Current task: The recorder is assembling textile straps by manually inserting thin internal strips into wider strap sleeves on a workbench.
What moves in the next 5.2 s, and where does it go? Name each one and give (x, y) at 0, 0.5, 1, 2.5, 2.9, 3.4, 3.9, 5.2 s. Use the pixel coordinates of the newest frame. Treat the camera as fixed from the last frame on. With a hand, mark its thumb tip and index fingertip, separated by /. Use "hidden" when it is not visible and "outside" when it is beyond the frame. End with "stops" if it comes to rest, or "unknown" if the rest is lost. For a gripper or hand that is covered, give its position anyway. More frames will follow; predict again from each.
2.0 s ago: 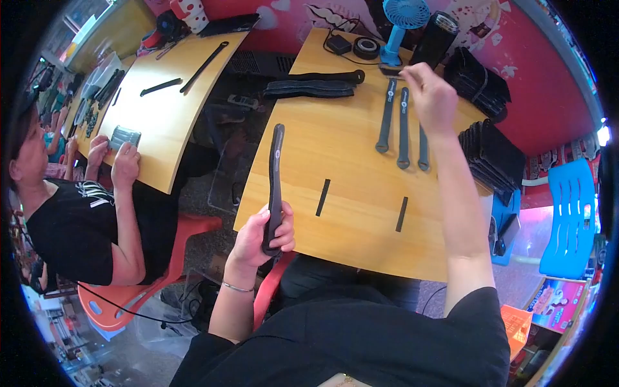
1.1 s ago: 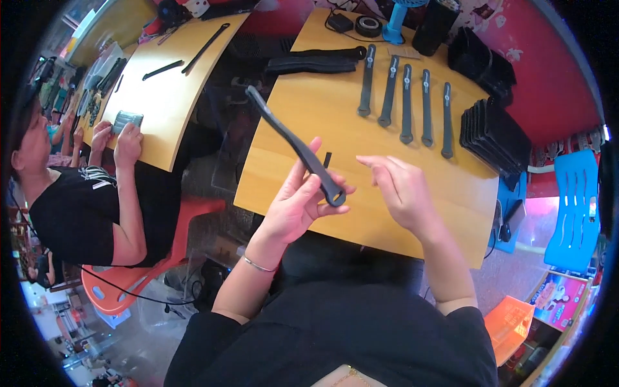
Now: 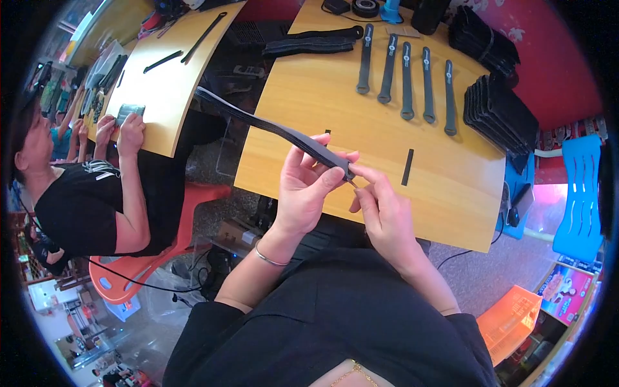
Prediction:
stack of dark hook-and-loop straps: (277, 130) (272, 136) (297, 109) (373, 157) (359, 133) (384, 187) (386, 146) (377, 164)
thin metal pick tool: (354, 185) (353, 181) (357, 185) (355, 220) (362, 231) hidden hidden hidden
left hand: (343, 169)/(329, 132) (342, 168)/(332, 133) (347, 174)/(339, 133) (323, 217)/(323, 209) (355, 200)/(351, 190) (335, 225)/(343, 209) (357, 217)/(367, 190) (353, 216)/(359, 196)

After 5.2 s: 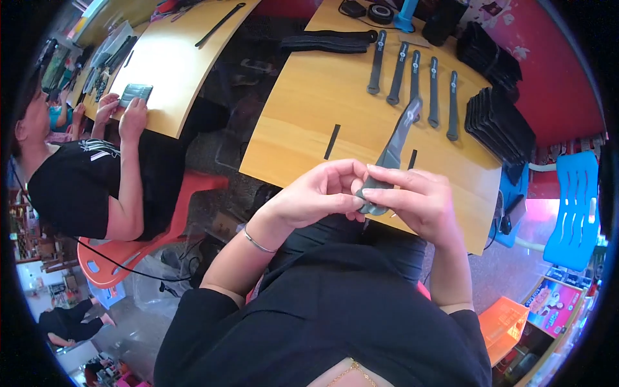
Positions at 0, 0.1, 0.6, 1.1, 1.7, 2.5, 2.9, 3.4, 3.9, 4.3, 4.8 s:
stack of dark hook-and-loop straps: (393, 153) (395, 157) (409, 175) (366, 155) (263, 154) (263, 136) (285, 114) (335, 105) (335, 99) (337, 102) (311, 111)
dark strap with white logo: hidden hidden hidden hidden (430, 10) (311, 75) (324, 73) stops
thin metal pick tool: hidden hidden hidden hidden hidden hidden hidden (372, 170) (372, 179) (368, 182) (369, 183)
left hand: (367, 200)/(372, 183) (370, 201)/(373, 183) (361, 233)/(375, 206) (368, 191)/(379, 183) (253, 180)/(269, 186) (269, 148)/(287, 134) (304, 144)/(317, 121) (346, 145)/(362, 125) (344, 151)/(359, 131) (341, 156)/(354, 131) (353, 158)/(351, 130)
right hand: (384, 199)/(375, 185) (387, 203)/(377, 190) (421, 174)/(412, 165) (379, 185)/(368, 175) (496, 17)/(487, 2) (347, 103)/(341, 93) (364, 99)/(360, 86) (375, 176)/(366, 150) (375, 186)/(372, 155) (376, 188)/(370, 159) (374, 188)/(373, 161)

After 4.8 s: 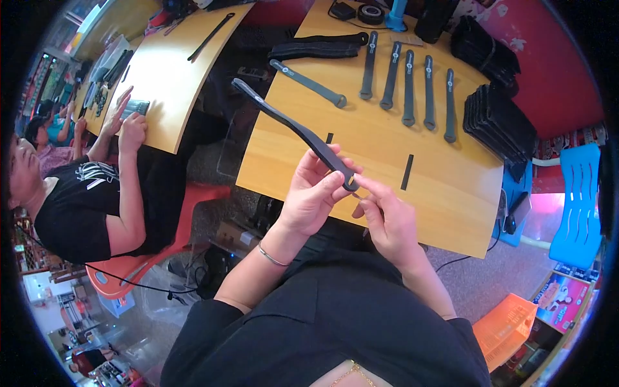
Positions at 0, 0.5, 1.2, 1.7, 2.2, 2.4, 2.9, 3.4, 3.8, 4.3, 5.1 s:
stack of dark hook-and-loop straps: (295, 128) (287, 132) (300, 115) (325, 107) (341, 119) (352, 140) (346, 127) (362, 165) (342, 143) (347, 136) (371, 143)
thin metal pick tool: (358, 197) (361, 193) hidden hidden (369, 194) (368, 200) (383, 199) hidden hidden hidden hidden
left hand: (340, 174)/(337, 144) (349, 177)/(336, 149) (360, 178)/(346, 163) (355, 178)/(349, 172) (343, 195)/(337, 190) (341, 213)/(334, 206) (354, 203)/(346, 197) (339, 227)/(333, 219) (355, 216)/(369, 171) (353, 187)/(365, 169) (356, 195)/(364, 194)
right hand: (364, 202)/(361, 175) (366, 198)/(361, 175) (366, 187)/(362, 171) (366, 184)/(361, 174) (372, 194)/(364, 187) (373, 203)/(363, 194) (358, 207)/(364, 190) (396, 168)/(398, 169) (356, 209)/(356, 198) (352, 213)/(355, 199) (378, 179)/(373, 174)

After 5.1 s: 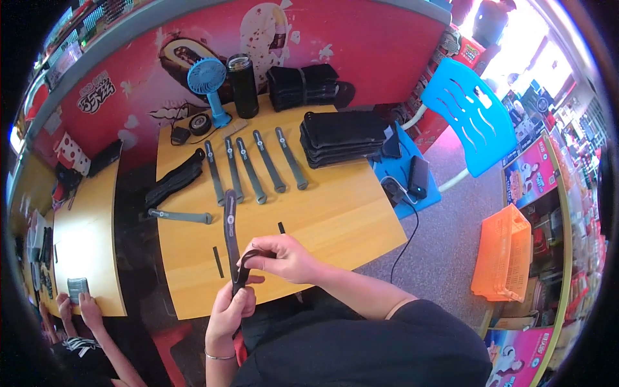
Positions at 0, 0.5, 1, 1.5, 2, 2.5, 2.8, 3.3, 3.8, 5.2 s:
stack of dark hook-and-loop straps: (232, 244) (236, 277) (158, 282) (139, 311) (144, 300) (146, 294) (157, 286) (192, 266) (191, 265) (179, 274)
dark strap with white logo: (245, 263) (288, 199) (277, 155) (149, 232) (178, 238) (176, 243) stops
left hand: (247, 284)/(256, 279) (234, 308)/(244, 310) (162, 301)/(184, 303) (154, 326)/(174, 321) (157, 315)/(174, 310) (161, 307)/(170, 289) (174, 296)/(183, 275) (219, 274)/(214, 254) (225, 270)/(217, 254) (228, 268)/(206, 250)
right hand: (250, 265)/(245, 265) (320, 151)/(319, 152) (313, 140)/(312, 131) (155, 230)/(146, 229) (210, 247)/(201, 245) (205, 257)/(198, 251) (230, 268)/(214, 257) (262, 277)/(242, 263) (265, 273)/(245, 263) (255, 271)/(240, 259)

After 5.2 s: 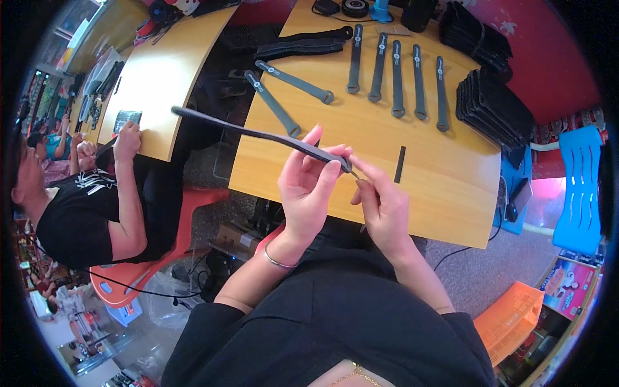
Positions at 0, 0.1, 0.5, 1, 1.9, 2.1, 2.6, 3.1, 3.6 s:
stack of dark hook-and-loop straps: (266, 136) (265, 139) (267, 136) (288, 105) (318, 88) (320, 88) (342, 85) (344, 89) (350, 99)
left hand: (335, 160)/(319, 125) (334, 161)/(317, 126) (341, 161)/(328, 127) (341, 155)/(333, 140) (346, 158)/(347, 147) (347, 157)/(346, 153) (346, 158)/(345, 155) (346, 160)/(345, 157) (348, 162)/(348, 153)

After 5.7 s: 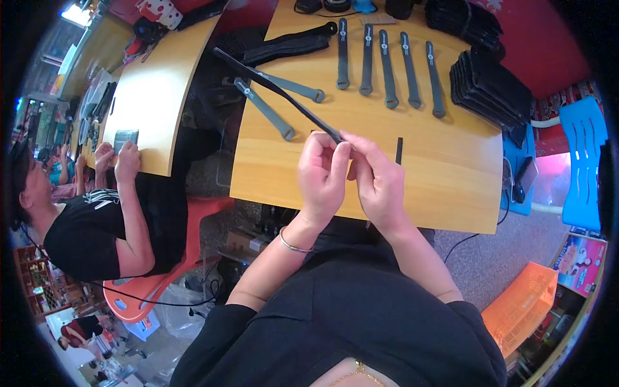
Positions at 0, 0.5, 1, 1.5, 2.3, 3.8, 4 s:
stack of dark hook-and-loop straps: (280, 92) (294, 86) (367, 158) (327, 183) (237, 152) (338, 141) (333, 147)
dark strap with white logo: hidden hidden (383, 153) (322, 140) (497, 180) (484, 181) (484, 181)
left hand: (349, 144)/(342, 150) (340, 154)/(333, 161) (342, 210)/(340, 207) (338, 160)/(351, 138) (249, 150)/(258, 142) (342, 159)/(367, 143) (362, 177)/(372, 151)
right hand: (356, 157)/(349, 132) (362, 155)/(352, 137) (411, 144)/(401, 119) (394, 195)/(393, 163) (504, 206)/(501, 203) (369, 210)/(373, 200) (378, 202)/(382, 195)

